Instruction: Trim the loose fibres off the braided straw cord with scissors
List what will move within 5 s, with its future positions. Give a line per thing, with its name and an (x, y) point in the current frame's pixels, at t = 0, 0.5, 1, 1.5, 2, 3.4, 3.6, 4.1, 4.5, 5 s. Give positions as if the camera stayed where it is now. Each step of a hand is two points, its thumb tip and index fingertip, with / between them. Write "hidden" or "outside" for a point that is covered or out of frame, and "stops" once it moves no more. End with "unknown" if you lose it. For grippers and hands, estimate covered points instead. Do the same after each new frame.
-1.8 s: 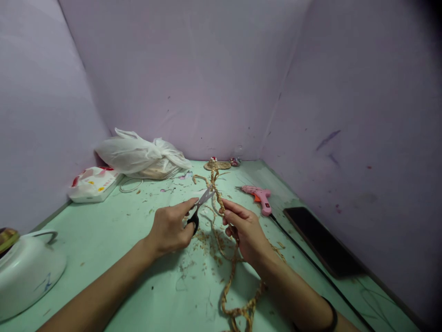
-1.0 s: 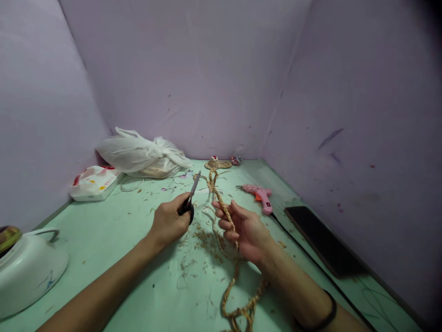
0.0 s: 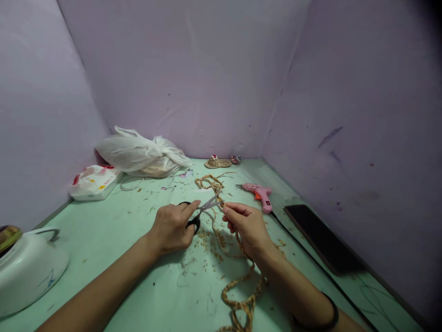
black-handled scissors: (200, 210) (202, 209) (203, 210) (188, 196) (201, 211) (179, 192) (183, 193) (171, 181) (176, 185) (184, 190)
braided straw cord: (231, 225) (229, 226) (228, 228) (230, 226) (230, 227) (213, 225) (213, 227) (197, 242) (208, 214) (212, 220)
left hand: (191, 224)/(199, 203) (192, 225)/(201, 202) (187, 225)/(203, 203) (186, 212)/(193, 196) (187, 223)/(201, 201) (193, 197)/(185, 189) (196, 205)/(190, 191) (180, 182)/(177, 181) unknown
right hand: (222, 207)/(221, 206) (220, 212)/(215, 213) (219, 214)/(214, 216) (220, 210)/(218, 206) (220, 213)/(217, 212) (215, 229)/(214, 220) (211, 226)/(209, 222) (200, 250)/(201, 256) (210, 223)/(210, 222) (213, 225)/(210, 212)

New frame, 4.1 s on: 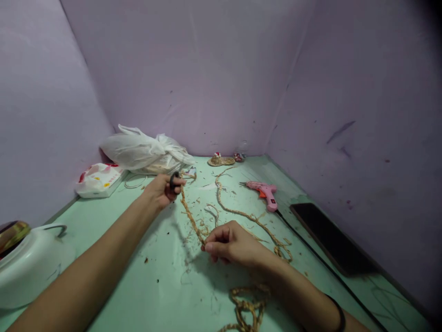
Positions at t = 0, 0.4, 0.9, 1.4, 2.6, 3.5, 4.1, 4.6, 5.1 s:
black-handled scissors: (174, 178) (178, 182) (184, 187) (200, 210) (195, 209) (185, 200) (194, 205) (201, 211) (206, 214)
braided straw cord: (201, 239) (212, 212) (215, 218) (223, 212) (225, 213) (209, 224) (210, 224) (220, 216) (222, 215)
right hand: (204, 247)/(205, 253) (214, 220)/(214, 219) (217, 222)/(214, 210) (219, 215)/(216, 207) (223, 216)/(220, 209) (208, 227)/(209, 227) (209, 220)/(205, 215) (220, 217)/(219, 215) (220, 219)/(216, 212)

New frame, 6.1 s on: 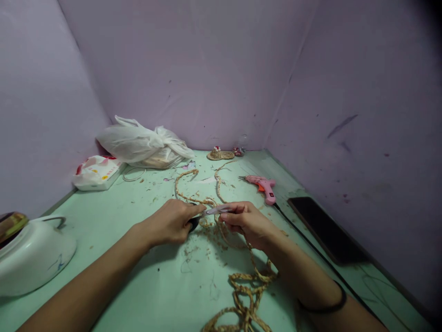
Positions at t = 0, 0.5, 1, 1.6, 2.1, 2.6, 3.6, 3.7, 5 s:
black-handled scissors: (203, 214) (181, 219) (176, 228) (176, 228) (176, 228) (176, 228) (176, 228) (176, 228) (181, 225)
braided straw cord: (221, 213) (222, 208) (216, 210) (205, 216) (205, 220) (201, 222) (204, 222) (204, 222) (221, 200)
left hand: (187, 223)/(204, 222) (169, 227)/(178, 230) (192, 203)/(196, 205) (191, 198)/(188, 199) (191, 194)/(189, 194) (187, 191)/(188, 189) (179, 185)/(181, 188) (179, 185)/(181, 187) (167, 227)/(176, 224)
right hand: (220, 219)/(214, 215) (222, 213)/(217, 206) (216, 214)/(211, 205) (205, 222)/(205, 219) (204, 227)/(209, 224) (203, 227)/(201, 235) (203, 234)/(211, 232) (203, 234)/(211, 232) (221, 203)/(218, 203)

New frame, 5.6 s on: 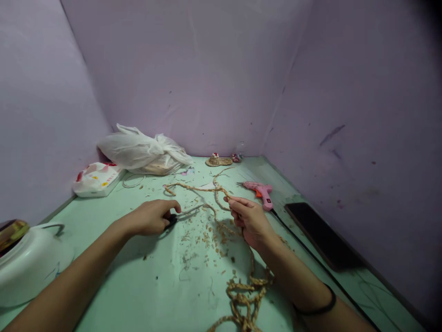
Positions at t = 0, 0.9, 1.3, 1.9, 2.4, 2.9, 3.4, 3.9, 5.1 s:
black-handled scissors: (178, 218) (202, 208) (207, 210) (206, 209) (208, 209) (204, 208) (204, 209) (197, 200) (204, 211)
braided straw cord: (229, 198) (228, 199) (228, 200) (229, 200) (230, 199) (230, 198) (229, 200) (229, 201) (222, 210)
left hand: (166, 221)/(179, 214) (196, 224)/(203, 208) (196, 226)/(202, 207) (194, 224)/(204, 203) (195, 225)/(204, 203) (192, 222)/(203, 203) (190, 222)/(202, 203) (192, 212)/(199, 198) (193, 225)/(204, 203)
right hand: (227, 202)/(224, 199) (228, 201)/(225, 198) (229, 201)/(226, 199) (229, 202)/(225, 198) (231, 201)/(226, 196) (231, 201)/(226, 196) (230, 203)/(223, 198) (228, 205)/(224, 199) (221, 211)/(220, 222)

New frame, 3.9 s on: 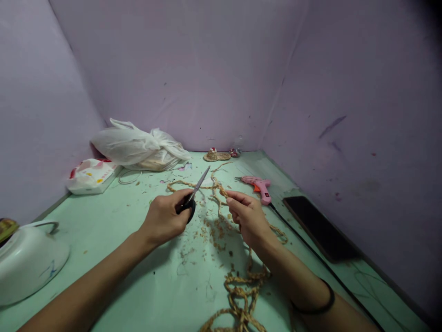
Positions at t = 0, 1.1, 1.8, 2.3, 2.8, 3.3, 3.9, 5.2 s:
black-handled scissors: (193, 195) (201, 206) (198, 207) (197, 204) (196, 201) (196, 211) (199, 206) (199, 216)
braided straw cord: (226, 196) (219, 205) (218, 204) (219, 200) (221, 199) (216, 206) (218, 205) (215, 213)
left hand: (188, 208)/(196, 193) (190, 221)/(201, 198) (187, 220)/(202, 213) (189, 216)/(200, 199) (189, 215)/(198, 195) (186, 225)/(202, 211) (188, 221)/(201, 196) (182, 233)/(201, 222)
right hand: (225, 199)/(221, 194) (217, 206)/(217, 217) (217, 205)/(213, 208) (218, 203)/(212, 197) (222, 199)/(216, 202) (211, 209)/(203, 213) (214, 207)/(209, 206) (219, 220)/(206, 217)

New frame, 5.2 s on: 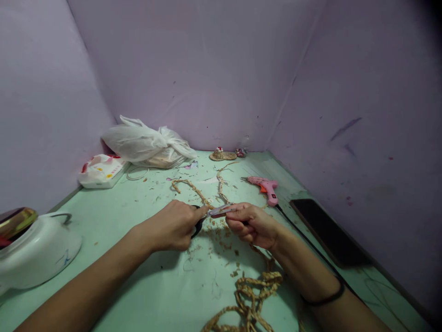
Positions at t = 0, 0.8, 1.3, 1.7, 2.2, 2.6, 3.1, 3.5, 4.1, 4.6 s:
black-handled scissors: (207, 214) (206, 215) (184, 218) (168, 219) (182, 221) (160, 224) (160, 224) (160, 224) (160, 224) (181, 224)
braided straw cord: (222, 211) (220, 213) (221, 210) (228, 199) (224, 204) (212, 213) (214, 219) (207, 217) (216, 220) (223, 220)
right hand: (227, 219)/(214, 215) (222, 222)/(217, 222) (223, 216)/(211, 207) (230, 197)/(220, 198) (225, 203)/(218, 207) (216, 212)/(212, 222) (215, 208)/(209, 223) (208, 218)/(214, 235) (212, 222)/(207, 210) (217, 210)/(219, 206)

